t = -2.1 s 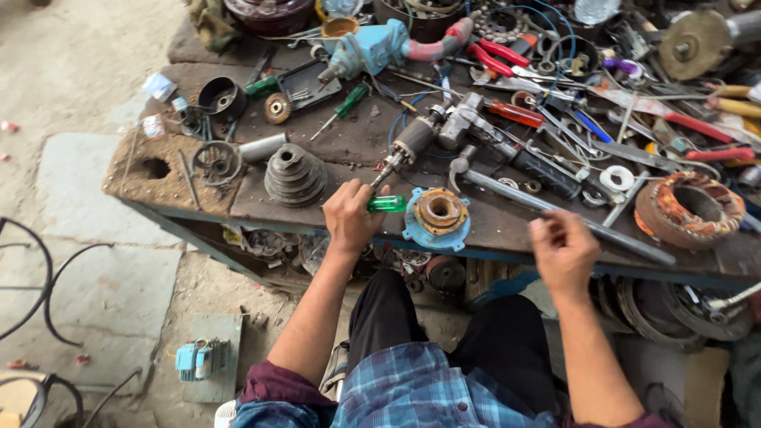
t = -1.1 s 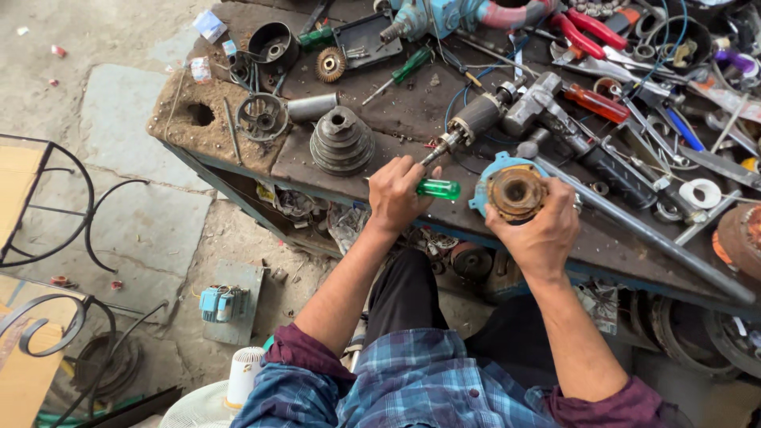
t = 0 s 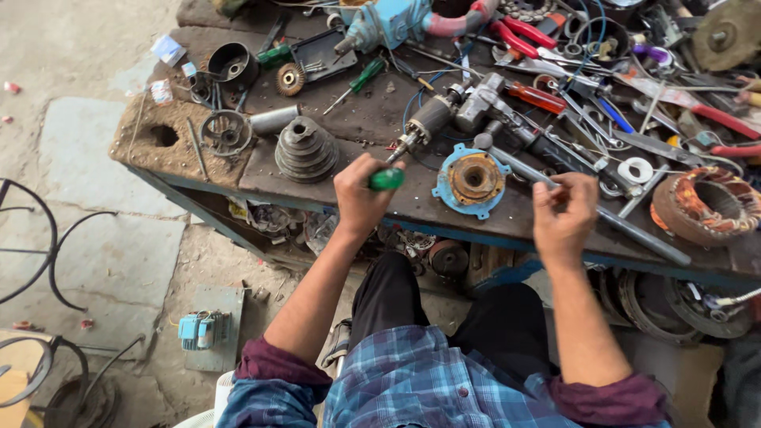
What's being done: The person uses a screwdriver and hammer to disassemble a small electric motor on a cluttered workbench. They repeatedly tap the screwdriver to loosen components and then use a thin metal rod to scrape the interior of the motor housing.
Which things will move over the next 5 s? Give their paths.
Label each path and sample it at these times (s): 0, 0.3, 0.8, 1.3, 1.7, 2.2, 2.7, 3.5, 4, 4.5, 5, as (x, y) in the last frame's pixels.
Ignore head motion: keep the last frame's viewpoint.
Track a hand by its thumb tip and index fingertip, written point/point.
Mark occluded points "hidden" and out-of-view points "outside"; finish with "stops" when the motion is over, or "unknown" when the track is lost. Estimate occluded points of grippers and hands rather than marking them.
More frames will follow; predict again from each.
large green-handled screwdriver: (383, 180) (376, 128) (478, 130) (523, 149) (517, 152) (511, 190) (529, 198) (531, 196) (530, 187) (523, 176) (487, 191)
blue motor housing with rusty hub: (472, 181) (472, 181) (472, 181) (472, 181) (472, 181) (467, 174) (476, 179) (473, 173) (470, 164) (464, 162) (454, 183)
left hand: (403, 162)/(387, 169) (413, 119)/(425, 138) (509, 124)/(500, 151) (543, 158)/(530, 162) (521, 170)/(519, 132) (476, 206)/(466, 143) (477, 217)/(481, 161) (480, 210)/(476, 148) (482, 203)/(470, 144) (485, 199)/(455, 145) (481, 213)/(439, 174)
right hand: (540, 183)/(552, 182) (559, 182)/(568, 190) (556, 175)/(564, 187) (578, 163)/(576, 162) (497, 158)/(510, 139) (511, 202)/(528, 195) (533, 210)/(530, 188) (523, 207)/(530, 190) (516, 198)/(526, 181) (524, 193)/(527, 172) (500, 198)/(506, 192)

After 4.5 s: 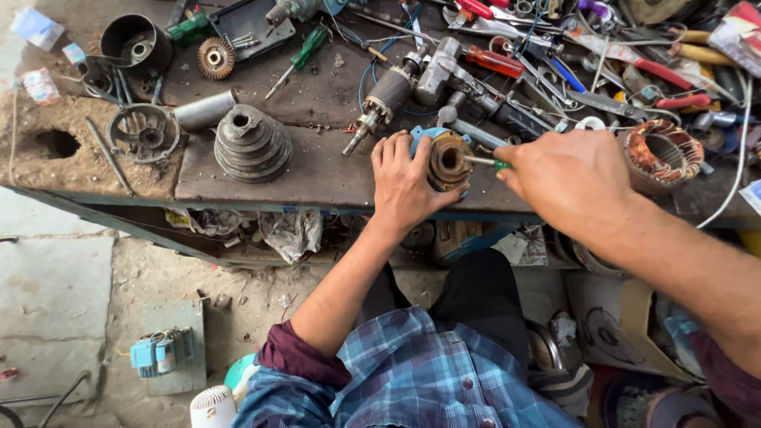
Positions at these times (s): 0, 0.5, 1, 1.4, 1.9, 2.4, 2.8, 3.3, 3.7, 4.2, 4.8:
large green-handled screwdriver: (501, 164) (467, 184) (451, 176) (438, 171) (424, 143) (406, 111) (447, 146) (466, 138) (445, 144) (447, 145) (481, 147)
blue motor housing with rusty hub: (445, 159) (437, 185) (432, 190) (438, 189) (434, 190) (434, 195) (436, 188) stops
left hand: (462, 190)/(427, 137) (461, 205)/(413, 170) (449, 219)/(422, 156) (446, 220)/(422, 156) (446, 216)/(421, 159) (444, 221)/(422, 163) (444, 224)/(420, 159) (445, 222)/(415, 157) stops
right hand: (504, 182)/(503, 159) (481, 190)/(485, 182) (469, 184)/(471, 183) (449, 164)/(442, 143) (442, 158)/(443, 154) (379, 100)/(392, 119) (452, 83)/(458, 110) (446, 119)/(446, 141) (440, 94)/(448, 126) (453, 81)/(458, 106) (462, 128)/(465, 142)

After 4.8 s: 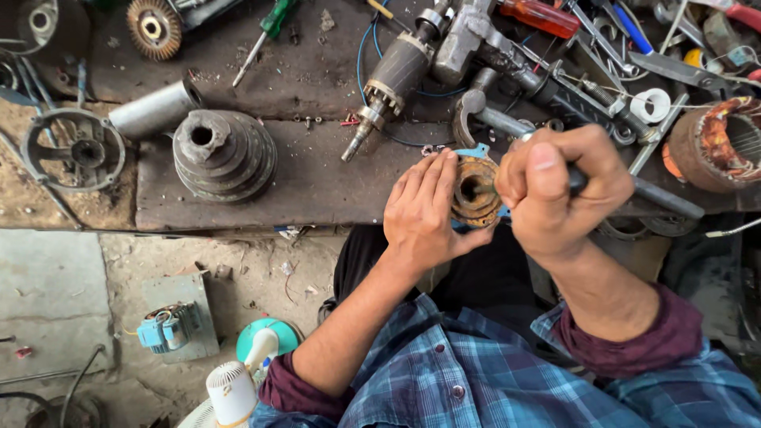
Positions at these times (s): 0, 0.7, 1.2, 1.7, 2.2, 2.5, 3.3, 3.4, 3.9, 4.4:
large green-handled screwdriver: (568, 180) (490, 112) (486, 114) (471, 102) (499, 102) (520, 106) (550, 110) (568, 111) (584, 112) (583, 168)
blue motor housing with rusty hub: (476, 191) (484, 190) (485, 199) (485, 199) (485, 199) (485, 199) (485, 199) (485, 199) (455, 179) (459, 167)
claw hammer with steel handle: (523, 131) (523, 131) (523, 131) (571, 130) outside (748, 156) outside (728, 181) outside (725, 220)
left hand: (489, 229)/(450, 152) (514, 208)/(462, 146) (530, 129)/(529, 102) (518, 98)/(495, 125) (541, 99)/(524, 120) (558, 104)/(539, 118) (580, 118)/(557, 125) (588, 127)/(571, 121) (605, 131)/(599, 109) (602, 184)/(581, 170)
right hand: (542, 150)/(539, 161) (450, 90)/(470, 106) (554, 128)/(562, 78) (556, 140)/(577, 118) outside outside outside outside outside/(749, 303) (732, 260)/(673, 272)

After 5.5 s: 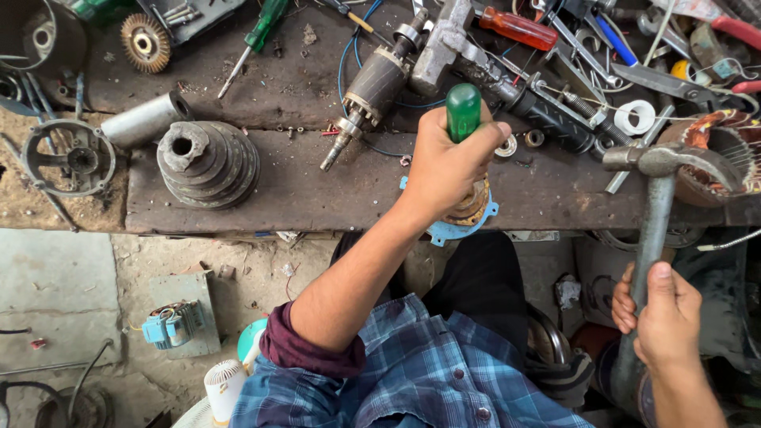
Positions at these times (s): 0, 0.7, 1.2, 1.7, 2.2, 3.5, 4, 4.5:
large green-handled screwdriver: (464, 119) (521, 133) (511, 124) (480, 112) (519, 123) (544, 124) (566, 144) (540, 243)
blue motor housing with rusty hub: (461, 206) (461, 206) (461, 206) (461, 206) (461, 206) (461, 206) (445, 192) (454, 185)
claw hammer with steel handle: (653, 232) (713, 139) outside outside outside outside outside (640, 192)
left hand: (505, 126)/(484, 148) (550, 166)/(531, 170) (540, 155)/(518, 157) (526, 128)/(500, 143) (551, 148)/(527, 152) (565, 152)/(545, 148) (584, 172)/(577, 145) (539, 237)/(533, 225)
right hand: (665, 259)/(628, 277) (749, 208)/outside outside outside (754, 215)/outside (748, 274)/(747, 292) (742, 277)/(732, 300) (638, 219)/(643, 241)

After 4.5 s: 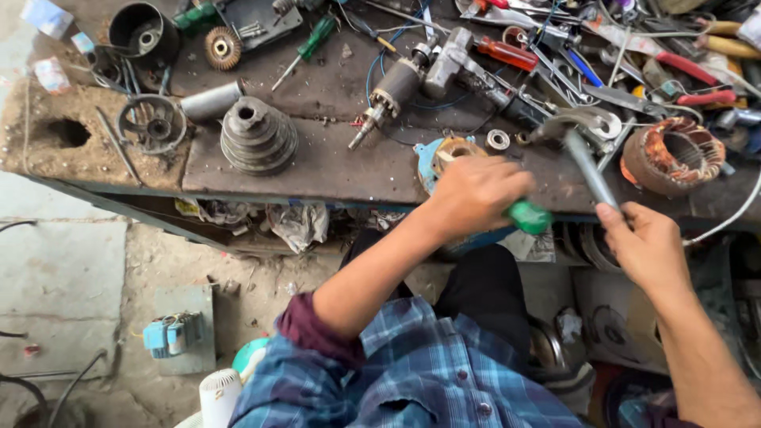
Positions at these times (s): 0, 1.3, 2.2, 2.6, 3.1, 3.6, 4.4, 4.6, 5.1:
large green-handled screwdriver: (518, 210) (399, 184) (515, 251) (584, 237) (522, 236) (548, 240) (559, 255) (562, 251) (579, 263)
blue motor housing with rusty hub: (449, 163) (455, 168) (455, 168) (455, 168) (455, 160) (456, 161) (445, 160) (445, 134) (457, 150)
claw hammer with steel handle: (592, 174) (506, 104) (518, 111) stops
left hand: (517, 208)/(511, 193) (408, 157)/(397, 168) (507, 263)/(535, 226) (432, 124)/(415, 115) (456, 134)/(434, 127) (455, 144)/(444, 126) (446, 142)/(433, 130) (448, 117)/(430, 105) (436, 143)/(427, 127)
right hand: (602, 209)/(610, 231) (513, 129)/(535, 112) (534, 246)/(529, 245) (571, 269)/(571, 253) (530, 263)/(532, 248) (546, 267)/(555, 258) (548, 279)/(577, 275) (551, 273)/(579, 268) (571, 294)/(596, 285)

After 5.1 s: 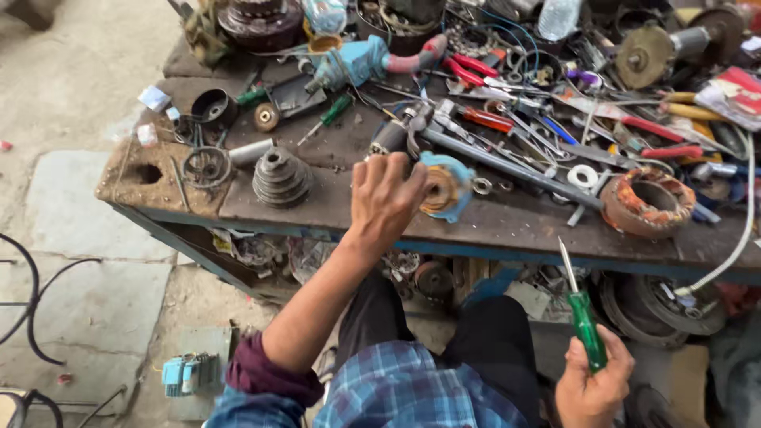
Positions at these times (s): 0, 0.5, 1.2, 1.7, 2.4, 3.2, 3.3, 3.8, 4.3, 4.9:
large green-handled screwdriver: (580, 307) (537, 306) (563, 307) (562, 308) (554, 310) (583, 319) stops
blue motor housing with rusty hub: (441, 188) (455, 173) (455, 173) (455, 173) (455, 173) (455, 173) (455, 173) (455, 173) (455, 173) (453, 162)
left hand: (421, 181)/(412, 167) (405, 181)/(386, 163) (413, 120)/(383, 82) (483, 255)/(465, 247) (462, 214)/(456, 170) (474, 193)/(447, 143) (471, 199)/(447, 149) (465, 196)/(453, 146) (459, 184)/(435, 135) (460, 179)/(427, 129)
right hand: (574, 339)/(601, 330) (538, 336)/(557, 322) (562, 339)/(581, 327) (560, 341)/(577, 329) (555, 342)/(569, 329) (581, 346)/(591, 336) (584, 349)/(592, 338) (586, 356)/(592, 344) (584, 353)/(591, 341) (585, 349)/(590, 337)

